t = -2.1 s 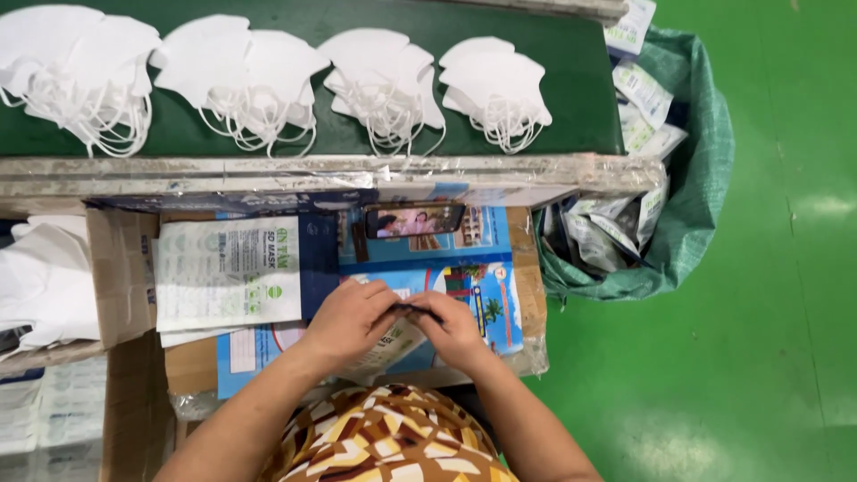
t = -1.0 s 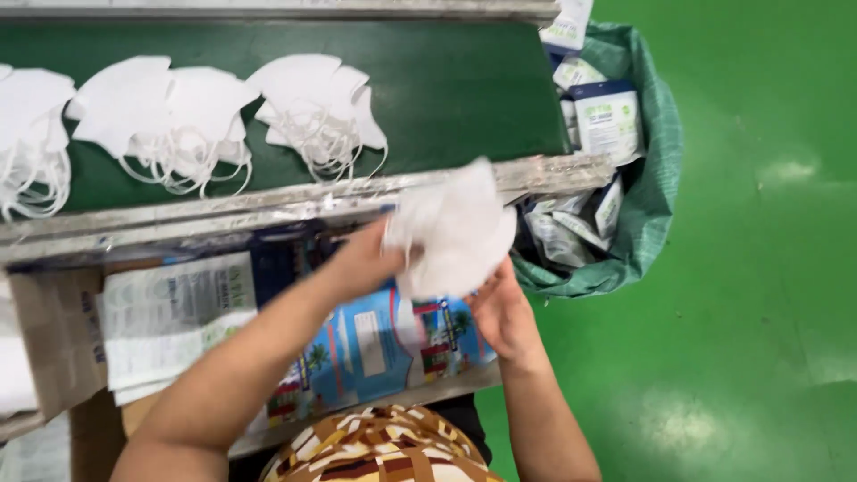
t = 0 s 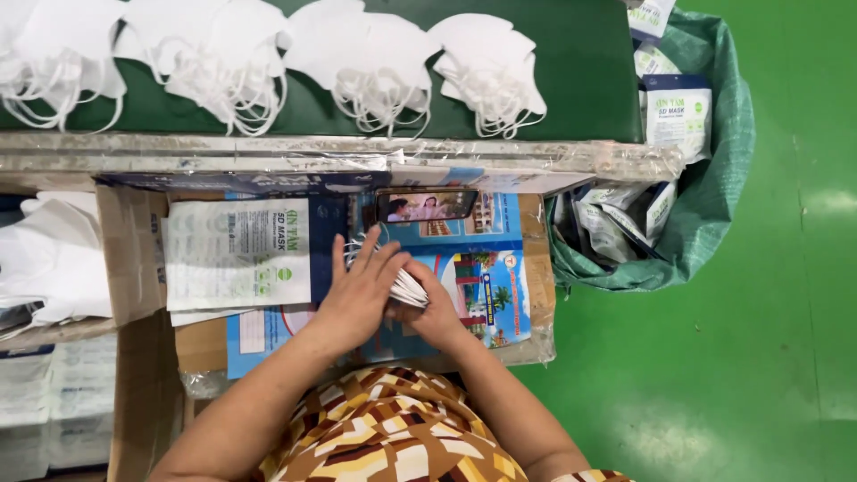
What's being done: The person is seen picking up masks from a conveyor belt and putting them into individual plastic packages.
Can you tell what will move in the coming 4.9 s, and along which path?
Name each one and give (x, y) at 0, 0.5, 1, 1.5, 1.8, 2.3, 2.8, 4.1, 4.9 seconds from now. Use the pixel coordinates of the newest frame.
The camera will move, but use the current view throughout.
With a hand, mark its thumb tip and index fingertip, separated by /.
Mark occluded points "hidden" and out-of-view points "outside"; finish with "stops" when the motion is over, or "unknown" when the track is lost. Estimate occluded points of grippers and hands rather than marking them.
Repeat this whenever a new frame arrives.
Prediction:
plastic mask package: (257, 253) (245, 259) (281, 243) (346, 291) (367, 325) (390, 328) (591, 187) (662, 185) (662, 185)
stack of white masks: (399, 281) (449, 309) (380, 340) (403, 287) (402, 299) hidden hidden hidden hidden
stack of white masks: (487, 67) (487, 67) (487, 67) (487, 67) (487, 67) (487, 67) (487, 67) (405, 291) (384, 339)
left hand: (380, 304)/(400, 259) (320, 261)/(310, 233) (332, 260)/(323, 261) (378, 295)/(374, 279) (375, 286)/(371, 285) (397, 301)/(396, 291) (474, 164)/(467, 120) (391, 305)/(411, 258) (324, 251)/(313, 255)
right hand: (392, 312)/(402, 272) (445, 299)/(444, 291) (385, 343)/(384, 313) (390, 322)/(384, 313) (404, 325)/(396, 306) (407, 307)/(408, 283) (566, 253)/(545, 243) (413, 305)/(409, 285) (408, 333)/(395, 312)

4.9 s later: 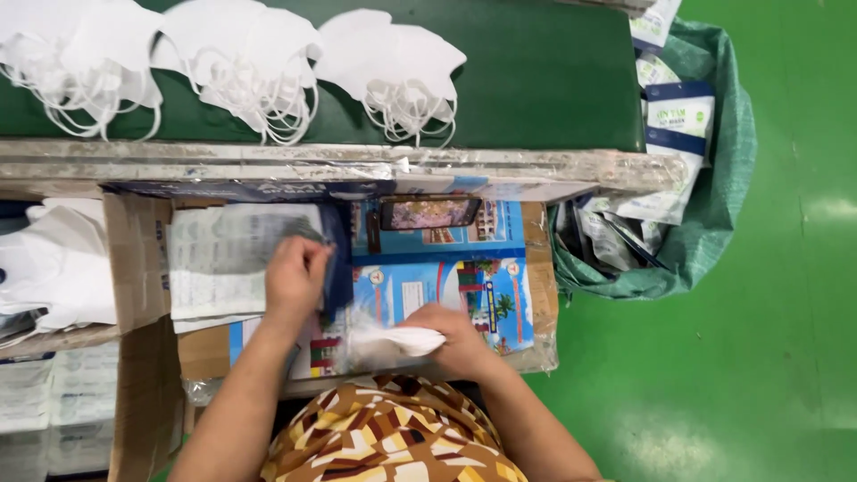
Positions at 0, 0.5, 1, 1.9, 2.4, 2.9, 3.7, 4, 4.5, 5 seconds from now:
plastic mask package: (268, 254) (333, 270) (382, 336) (426, 330) (734, 148) (685, 154) stops
plastic mask package: hidden (256, 256) (256, 256) (256, 256) (256, 256) (256, 256) (256, 256) (247, 256) (262, 255) (336, 259)
stack of white masks: (392, 341) (405, 281) (410, 295) hidden hidden hidden hidden hidden hidden hidden
stack of white masks: (391, 70) (391, 70) (391, 70) (391, 70) (522, 79) (480, 221) (410, 302) (443, 356) (397, 304) (408, 291)
left hand: (330, 253)/(319, 256) (383, 298)/(376, 294) (405, 295)/(403, 293) (428, 302)/(427, 291) (546, 131)/(535, 72) (443, 236)/(452, 212) (400, 324)/(407, 265) (330, 264)/(315, 238) (323, 245)/(313, 245) (376, 303)/(365, 298)
right hand: (415, 335)/(402, 314) (398, 305)/(394, 297) (398, 342)/(386, 328) (443, 306)/(440, 299) (569, 272)/(556, 250) (532, 257)/(519, 214) (397, 318)/(415, 270) (453, 327)/(438, 314) (422, 327)/(402, 306) (397, 292)/(400, 282)

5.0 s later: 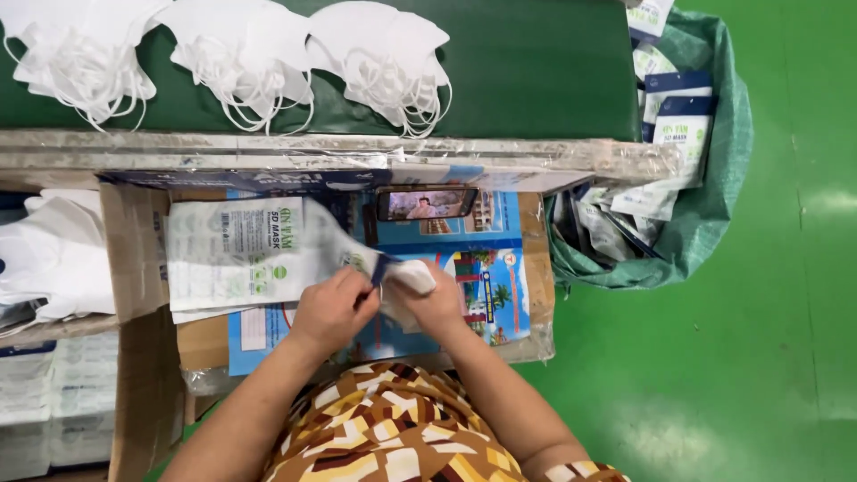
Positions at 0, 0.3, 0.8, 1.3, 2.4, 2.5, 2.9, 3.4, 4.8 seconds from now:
plastic mask package: (335, 254) (360, 331) (375, 319) (412, 300) (661, 98) stops
plastic mask package: (241, 252) (241, 252) (241, 252) (241, 252) (241, 252) (241, 252) (241, 252) (231, 262) (322, 293)
stack of white masks: (379, 60) (379, 60) (379, 60) (379, 60) (399, 290) (395, 296) (398, 295) (410, 302) (383, 298)
left hand: (376, 297)/(364, 293) (375, 281)/(367, 263) (370, 283)/(369, 281) (385, 263)/(382, 244) (369, 310)/(352, 232) (376, 332)/(389, 259) (368, 301)/(384, 273) (341, 285)/(350, 258) (357, 291)/(353, 280)
right hand: (397, 287)/(399, 277) (391, 326)/(381, 307) (399, 325)/(398, 300) (458, 290)/(456, 286) (419, 300)/(421, 270) (396, 320)/(405, 272) (395, 312)/(412, 265) (417, 320)/(412, 301) (377, 325)/(369, 314)

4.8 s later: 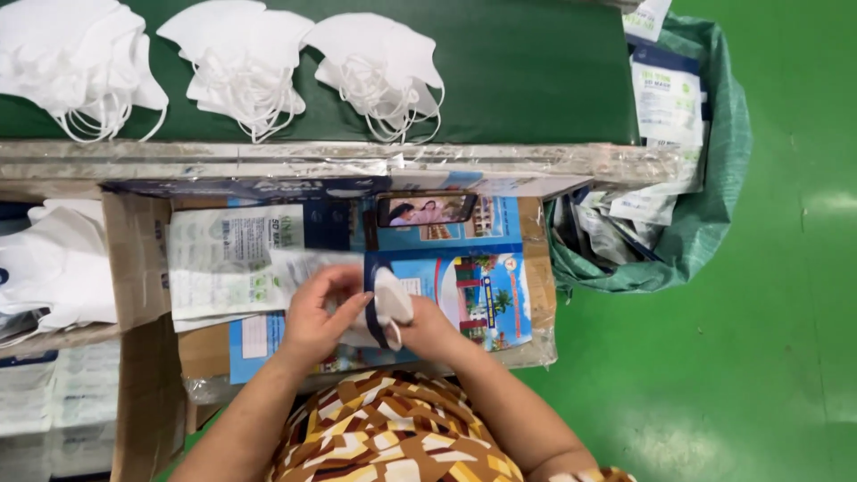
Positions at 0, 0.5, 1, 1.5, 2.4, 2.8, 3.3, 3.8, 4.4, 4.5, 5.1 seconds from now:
plastic mask package: (332, 295) (368, 336) (361, 335) (474, 231) (673, 101) stops
plastic mask package: (241, 257) (241, 257) (241, 257) (241, 257) (241, 257) (241, 257) (241, 257) (241, 257) (237, 258) (235, 258) (220, 260)
stack of white masks: (376, 71) (376, 71) (376, 71) (376, 71) (391, 305) (388, 307) (394, 301) (403, 305) (392, 305) (390, 322) (370, 371)
left hand: (366, 293)/(362, 282) (376, 292)/(383, 296) (375, 304)/(371, 294) (390, 206)/(377, 173) (345, 299)/(319, 248) (376, 338)/(377, 265) (374, 313)/(389, 273) (336, 278)/(346, 244) (303, 245)/(295, 242) (297, 248)/(287, 239) (273, 240)/(262, 240)
right hand: (385, 327)/(377, 316) (391, 344)/(385, 340) (391, 322)/(390, 298) (505, 263)/(498, 262) (424, 305)/(423, 288) (397, 323)/(404, 280) (397, 324)/(403, 279) (426, 318)/(411, 298) (419, 319)/(399, 299) (420, 332)/(400, 315) (395, 354)/(382, 340)

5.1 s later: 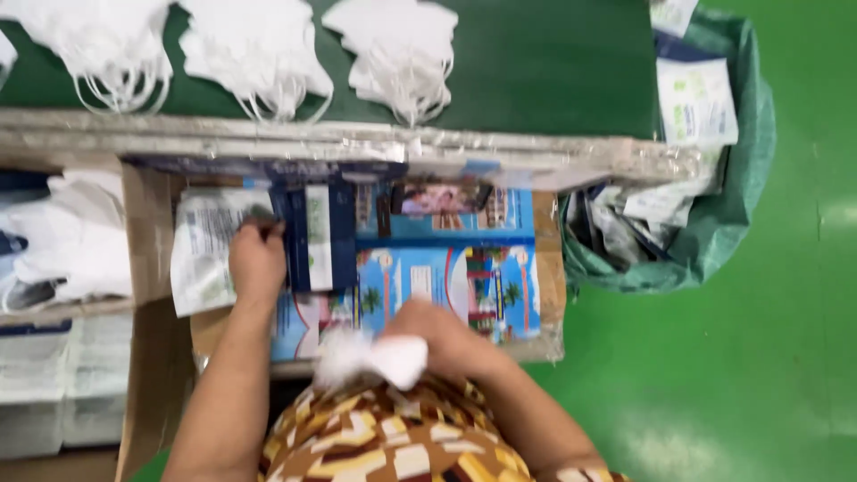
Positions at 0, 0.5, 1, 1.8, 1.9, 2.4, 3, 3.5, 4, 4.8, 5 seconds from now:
plastic mask package: (225, 244) (297, 221) (331, 231) (371, 316) (369, 305) (390, 315) (402, 317) (669, 126) (698, 94) stops
stack of white masks: (375, 360) (399, 246) (367, 290) (386, 313) hidden hidden hidden hidden hidden hidden hidden
stack of white masks: (395, 51) (395, 51) (395, 51) (395, 51) (395, 51) (395, 51) (395, 51) (422, 23) (427, 229) (382, 278) (374, 272)
left hand: (277, 225)/(266, 224) (340, 266)/(331, 268) (374, 281)/(361, 274) (385, 278)/(383, 272) (391, 274)/(387, 268) (395, 292)/(394, 280) (396, 288)/(399, 278) (431, 101)/(420, 25) (389, 253)/(386, 216) (381, 292)/(387, 238) (375, 288)/(357, 226)
right hand: (398, 343)/(386, 329) (398, 270)/(404, 254) (382, 291)/(389, 269) (402, 319)/(392, 305) (397, 324)/(390, 309) (408, 293)/(406, 278) (414, 287)/(411, 279) (545, 255)/(534, 234) (437, 259)/(450, 218) (384, 301)/(387, 264) (389, 290)/(389, 264)

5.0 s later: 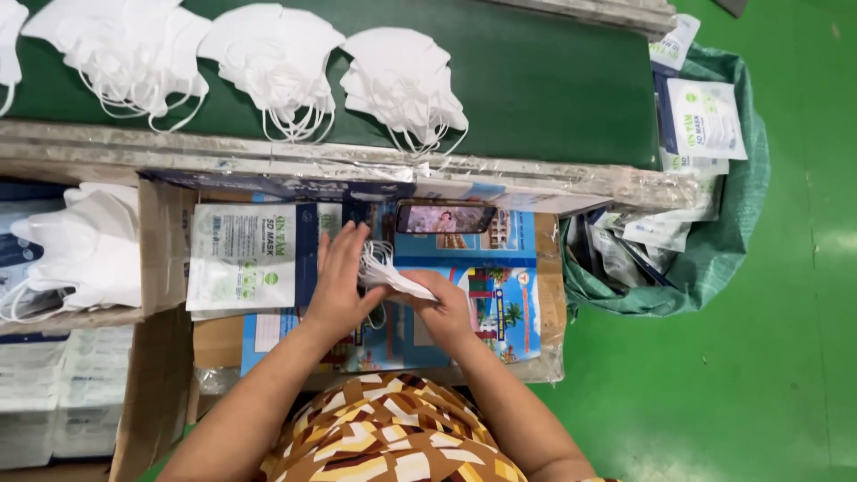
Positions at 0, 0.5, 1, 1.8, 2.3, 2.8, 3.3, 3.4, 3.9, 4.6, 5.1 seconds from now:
plastic mask package: (252, 256) (252, 256) (244, 255) (349, 284) (384, 338) (377, 337) (391, 333) (386, 334) (381, 341) (359, 349) (384, 346)
plastic mask package: (327, 221) (327, 221) (327, 221) (312, 254) (316, 251) (394, 257) (457, 271) (465, 283) (458, 287) (267, 250) (306, 265)
stack of white masks: (395, 277) (403, 307) (446, 280) (414, 293) (404, 308) hidden hidden hidden hidden hidden hidden
left hand: (388, 296)/(374, 235) (389, 311)/(413, 273) (302, 256)/(296, 235) (380, 305)/(369, 304) (375, 287)/(373, 287) (396, 300)/(391, 293) (406, 278)/(395, 262) (416, 268)/(398, 240) (429, 276)/(412, 251) (240, 263)/(211, 240) (381, 330)/(379, 317)
right hand: (401, 299)/(403, 274) (399, 317)/(396, 303) (455, 318)/(440, 294) (406, 293)/(414, 279) (405, 333)/(397, 315) (409, 313)/(411, 297) (421, 312)/(423, 312) (420, 315)/(425, 315) (410, 328)/(409, 321) (399, 352)/(398, 342) (410, 345)/(409, 329)

